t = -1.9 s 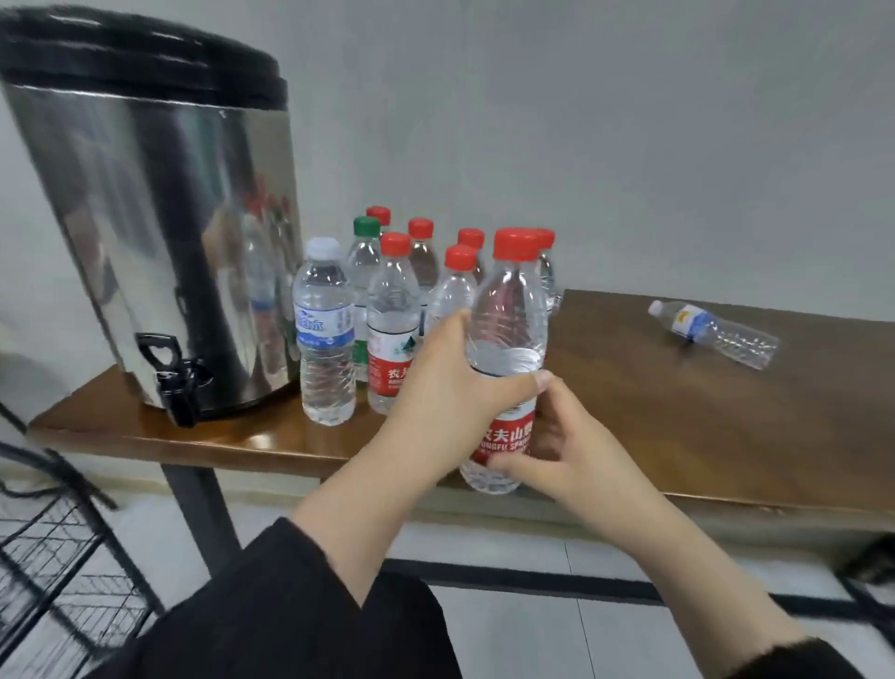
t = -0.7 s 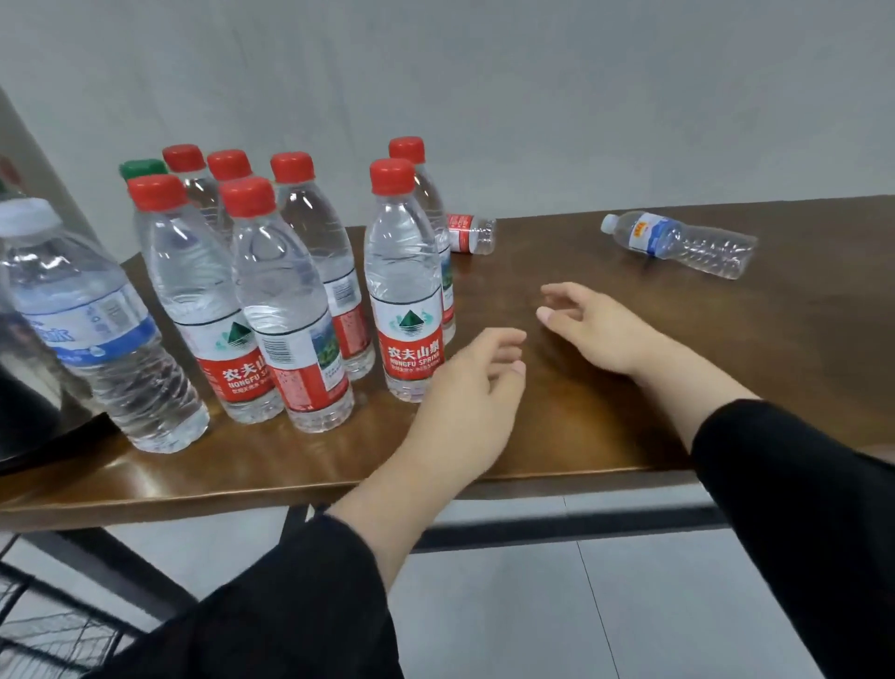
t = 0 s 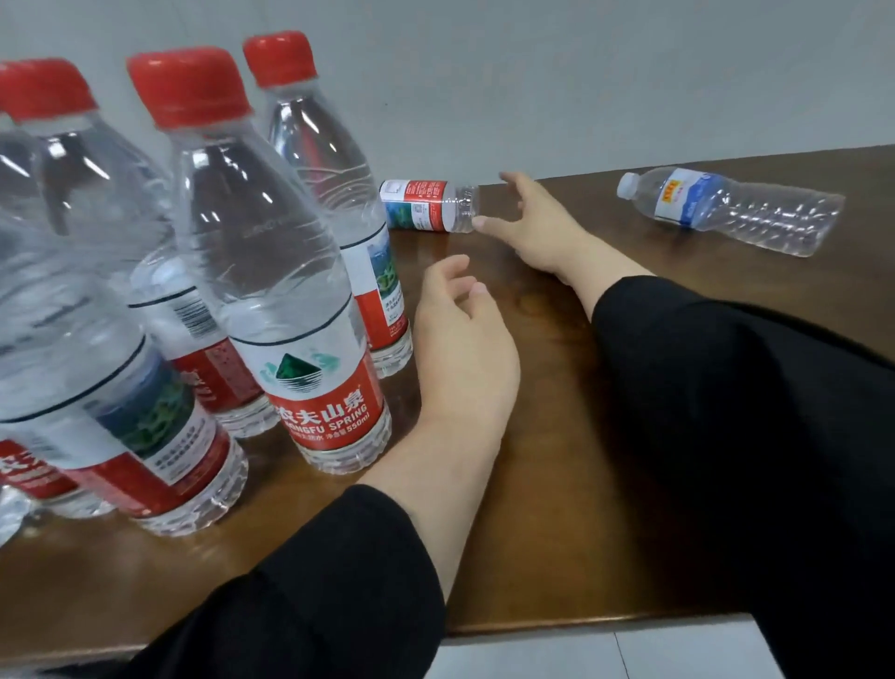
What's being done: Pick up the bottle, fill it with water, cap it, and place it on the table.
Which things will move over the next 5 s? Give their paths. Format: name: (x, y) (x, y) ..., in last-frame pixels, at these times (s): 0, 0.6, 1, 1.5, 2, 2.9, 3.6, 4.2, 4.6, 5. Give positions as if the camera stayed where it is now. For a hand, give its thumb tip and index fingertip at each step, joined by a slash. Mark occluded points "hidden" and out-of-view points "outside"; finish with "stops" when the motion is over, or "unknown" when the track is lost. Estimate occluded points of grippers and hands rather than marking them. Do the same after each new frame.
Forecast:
clear red-label plastic bottle: (414, 206) (436, 201) (518, 143) hidden hidden hidden outside outside outside outside
red bottle cap: hidden hidden (421, 79) outside hidden hidden outside outside outside outside
left hand: (470, 283)/(463, 246) (472, 275)/(466, 248) (492, 259)/(525, 317) (644, 97)/(498, 121) unknown
right hand: (473, 222)/(501, 175) (468, 213)/(486, 178) (560, 209)/(579, 196) (654, 408)/(643, 332) unknown

